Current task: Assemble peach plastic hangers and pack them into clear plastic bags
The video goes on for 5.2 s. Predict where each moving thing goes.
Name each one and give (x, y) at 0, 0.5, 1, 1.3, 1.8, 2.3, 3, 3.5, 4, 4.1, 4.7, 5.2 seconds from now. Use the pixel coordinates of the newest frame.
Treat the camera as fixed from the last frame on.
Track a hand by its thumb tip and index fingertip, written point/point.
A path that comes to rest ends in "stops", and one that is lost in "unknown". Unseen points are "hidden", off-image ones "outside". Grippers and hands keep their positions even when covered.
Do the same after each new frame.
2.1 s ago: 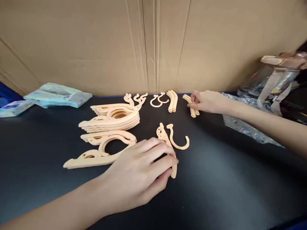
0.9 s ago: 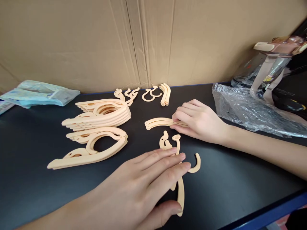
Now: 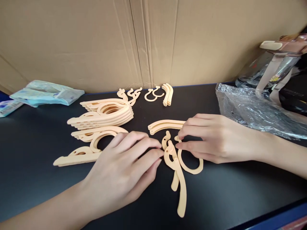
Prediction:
peach hanger hook: (186, 168) (187, 166) (180, 165) (179, 166) (176, 154) (175, 156) (175, 120) (180, 105) (178, 108) (177, 109) (181, 105) (177, 110)
peach grooved hanger arm: (170, 127) (172, 131) (169, 130) (168, 130) (170, 129) (172, 132) (181, 135) (190, 138) (189, 148) (188, 149) (146, 165) (141, 179)
peach notched hanger extension: (180, 176) (180, 176) (180, 176) (180, 176) (180, 176) (179, 185) (168, 188) (169, 190) (169, 192) (169, 192) (138, 210) (143, 183)
peach notched hanger extension: (175, 179) (175, 179) (175, 179) (175, 179) (175, 179) (172, 187) (168, 168) (167, 162) (163, 172) stops
left hand: (156, 156)/(164, 155) (154, 149)/(161, 139) (149, 142)/(159, 137) (149, 139)/(157, 140) (155, 141)/(162, 134) (158, 146)/(170, 140) (161, 150)/(162, 135) (175, 166)/(181, 134) (174, 162)/(181, 131) (175, 165)/(182, 131) (160, 144)/(153, 136) (162, 143)/(166, 151)
right hand: (189, 146)/(185, 149) (189, 144)/(186, 146) (182, 143)/(179, 146) (181, 145)/(178, 146) (180, 135)/(178, 136) (179, 138)/(174, 139) (184, 124)/(185, 128) (181, 122)/(177, 127) (180, 124)/(176, 128) (179, 125)/(179, 130) (181, 120)/(184, 127) (180, 122)/(174, 106)

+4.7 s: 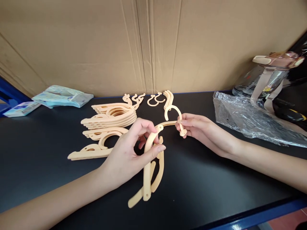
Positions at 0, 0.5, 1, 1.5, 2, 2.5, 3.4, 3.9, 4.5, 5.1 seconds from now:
peach hanger hook: (178, 111) (175, 115) (179, 116) (179, 115) (178, 119) (178, 118) (176, 122) (186, 124) (178, 123) (178, 123)
peach grooved hanger arm: (147, 160) (143, 171) (155, 152) (161, 161) (157, 155) (164, 147) (169, 154) stops
peach notched hanger extension: (141, 193) (145, 175) (144, 177) (164, 186) stops
left hand: (159, 143)/(154, 136) (162, 142)/(165, 150) (164, 144)/(168, 151) (168, 149)/(166, 165) (168, 157)/(153, 163) (162, 150)/(159, 156) (166, 156)/(163, 163) (166, 160)/(163, 164) (167, 162)/(163, 169) (169, 160)/(163, 168)
right hand: (178, 123)/(181, 130) (178, 126)/(173, 111) (177, 129)/(175, 124) (177, 128)/(177, 126) (177, 127)/(176, 130) (177, 125)/(174, 126) (174, 133)/(176, 133) (174, 130)/(174, 134) (176, 130)/(175, 131) (175, 133)/(176, 133)

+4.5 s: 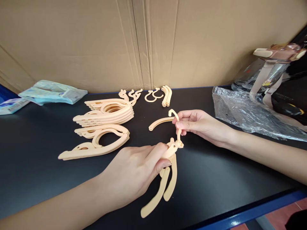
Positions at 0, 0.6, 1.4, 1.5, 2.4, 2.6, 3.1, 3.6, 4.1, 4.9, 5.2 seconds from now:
peach hanger hook: (177, 118) (177, 119) (172, 125) (175, 120) (178, 116) (178, 117) (178, 116) (179, 114) (179, 114) (179, 114) (182, 113)
peach grooved hanger arm: (168, 153) (168, 152) (168, 149) (167, 147) (167, 147) (167, 148) (167, 148) (167, 148) (167, 149) (165, 147) (163, 146)
left hand: (166, 159)/(161, 166) (168, 158)/(161, 166) (165, 155)/(162, 159) (163, 153)/(159, 161) (162, 154)/(160, 159) (163, 154)/(160, 161) (163, 153)/(163, 155) (162, 154)/(161, 155) (164, 153)/(164, 153) (162, 152)/(169, 136) (162, 150)/(168, 134)
right hand: (174, 125)/(173, 127) (173, 129)/(175, 129) (167, 139)/(175, 135) (170, 133)/(175, 131) (174, 127)/(178, 126) (175, 126)/(178, 126) (173, 125)/(180, 126) (173, 124)/(180, 125) (172, 124)/(181, 124) (172, 122)/(173, 124) (171, 129)/(169, 122)

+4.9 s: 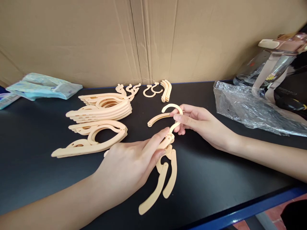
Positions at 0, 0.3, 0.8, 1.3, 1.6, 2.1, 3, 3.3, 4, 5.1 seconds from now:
peach hanger hook: (179, 109) (183, 108) (179, 112) (179, 114) (178, 115) (178, 115) (174, 105) (170, 104) (161, 114) (171, 123)
peach grooved hanger arm: (164, 144) (162, 142) (163, 141) (166, 145) (166, 146) (165, 146) (158, 140) (153, 140) (139, 155) (143, 166)
peach grooved hanger arm: (164, 116) (164, 116) (164, 116) (164, 116) (164, 116) (164, 116) (162, 116) (175, 121) (184, 123) (173, 147)
left hand: (161, 149)/(168, 132) (161, 147)/(167, 130) (161, 147)/(167, 133) (163, 152)/(162, 151) (163, 152)/(163, 149) (162, 152)/(161, 150) (154, 145)/(163, 130) (151, 144)/(160, 131) (159, 143)/(154, 149) (166, 147)/(170, 149)
right hand: (171, 117)/(172, 120) (170, 125)/(168, 117) (172, 125)/(162, 109) (171, 127)/(161, 112) (173, 130)/(161, 116) (171, 132)/(162, 115) (178, 116)/(162, 115) (170, 128)/(167, 121) (175, 127)/(177, 128) (169, 153)/(173, 145)

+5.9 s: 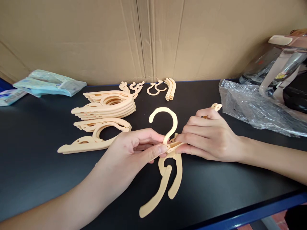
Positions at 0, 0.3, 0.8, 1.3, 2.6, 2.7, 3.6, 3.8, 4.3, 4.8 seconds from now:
peach hanger hook: (174, 117) (175, 117) (173, 115) (169, 110) (181, 114) (181, 115) hidden hidden (175, 132) (174, 133)
peach grooved hanger arm: (158, 153) (147, 155) (126, 159) (101, 163) (189, 133) (190, 132) (190, 136) (189, 137) (187, 141) (186, 143)
peach grooved hanger arm: (178, 144) (179, 145) (180, 142) (174, 111) (175, 109) (175, 110) (172, 119) (171, 121) (168, 122) (170, 123)
peach notched hanger extension: (164, 184) (164, 184) (164, 184) (164, 184) (166, 188) (164, 187) (160, 152) (162, 149) (161, 153) (165, 157)
left hand: (171, 145)/(175, 151) (172, 147)/(177, 146) (174, 145)/(174, 151) (173, 143)/(174, 145) (171, 162)/(172, 152) (169, 163)/(171, 152) (165, 153)/(164, 154) (160, 151)/(155, 165) (173, 156)/(155, 163) (175, 158)/(156, 167)
right hand: (176, 146)/(180, 142) (177, 149)/(182, 142) (176, 146)/(181, 140) (173, 140)/(176, 125) (190, 108)/(185, 116) (189, 108)/(186, 113) (186, 147)/(183, 140) (186, 152)/(183, 143) (182, 156)/(181, 149) (181, 157)/(182, 152)

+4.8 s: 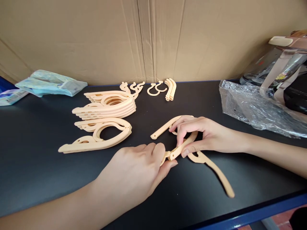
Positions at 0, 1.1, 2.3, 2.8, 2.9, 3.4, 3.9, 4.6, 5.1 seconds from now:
peach hanger hook: (175, 133) (167, 122) (165, 125) (166, 129) (166, 130) (165, 123) (167, 126) (166, 122) (171, 128)
peach grooved hanger arm: (186, 143) (191, 150) (189, 143) (190, 143) (190, 143) (184, 139) (179, 143) (156, 126) (154, 123)
peach grooved hanger arm: (170, 123) (167, 116) (169, 119) (168, 121) (168, 122) (168, 116) (174, 123) (174, 130) (177, 143)
peach notched hanger extension: (165, 157) (145, 139) (180, 134) (181, 132) (182, 131) (169, 128) (157, 125) (164, 118) (164, 117)
left hand: (175, 158)/(156, 167) (168, 171)/(170, 164) (157, 164)/(182, 155) (165, 160)/(184, 153) (164, 160)/(185, 152) (154, 148)/(176, 144) (164, 148)/(167, 140) (159, 148)/(164, 150) (163, 146)/(165, 143)
right hand: (181, 157)/(182, 152) (180, 133)/(176, 138) (183, 123)/(174, 120) (178, 121)/(175, 118) (179, 122)/(177, 117) (179, 119)/(179, 114) (179, 120)/(178, 121) (183, 125)/(170, 125) (178, 138)/(170, 128)

